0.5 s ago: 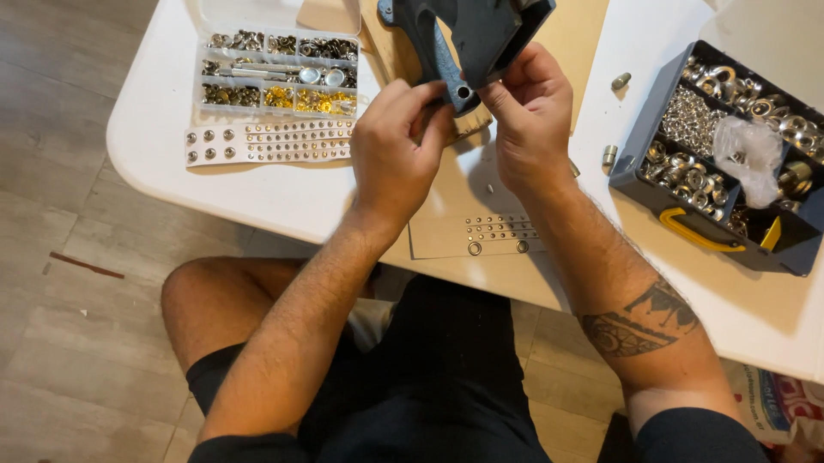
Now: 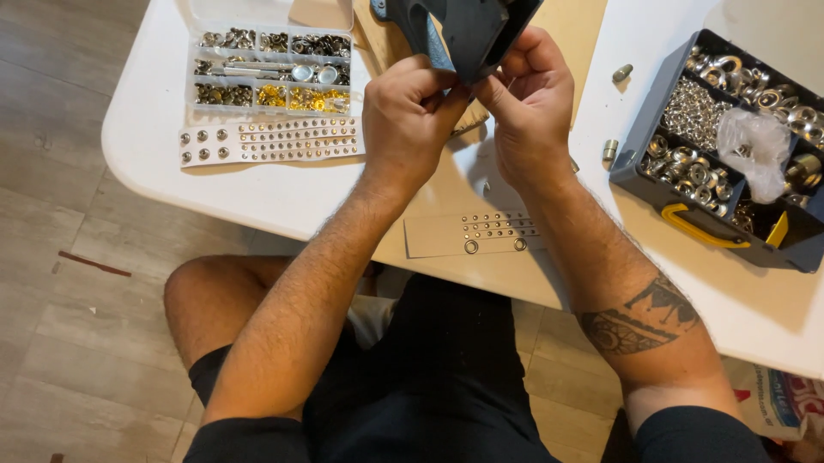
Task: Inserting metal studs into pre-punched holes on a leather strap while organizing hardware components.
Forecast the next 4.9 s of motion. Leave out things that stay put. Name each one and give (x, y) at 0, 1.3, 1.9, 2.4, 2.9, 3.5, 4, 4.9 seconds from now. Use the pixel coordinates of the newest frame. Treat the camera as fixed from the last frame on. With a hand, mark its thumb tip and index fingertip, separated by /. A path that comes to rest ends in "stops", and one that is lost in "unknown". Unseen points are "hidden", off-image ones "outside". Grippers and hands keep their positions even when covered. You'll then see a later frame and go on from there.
left hand: (474, 83)/(468, 92) (457, 92)/(464, 89) (396, 170)/(397, 150) (387, 177)/(380, 178) stops
right hand: (470, 74)/(495, 41) (469, 69)/(475, 47) (457, 79)/(479, 45) (464, 78)/(474, 28) (479, 69)/(480, 24) (460, 79)/(471, 33) (467, 74)/(475, 22) (461, 78)/(472, 29)

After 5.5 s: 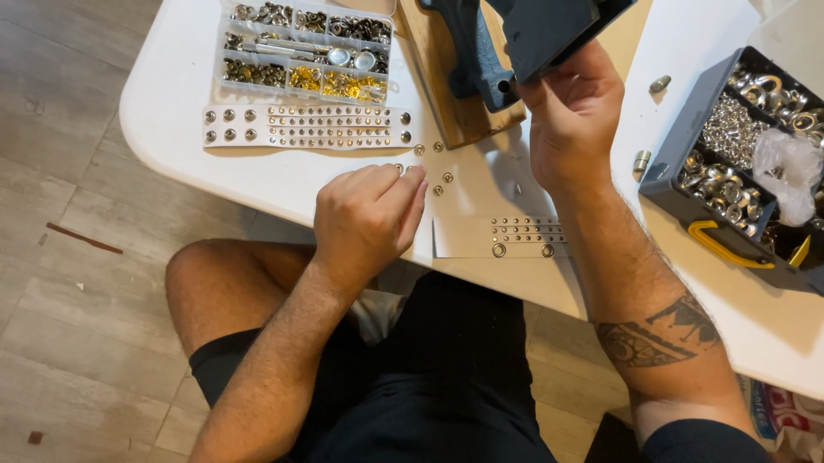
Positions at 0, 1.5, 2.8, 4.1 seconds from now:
left hand: (424, 175)/(418, 178) (416, 183)/(422, 168) (453, 219)/(417, 169) (435, 191)/(388, 218)
right hand: (518, 77)/(534, 39) (517, 74)/(536, 38) (471, 184)/(476, 181) (600, 39)/(616, 40)

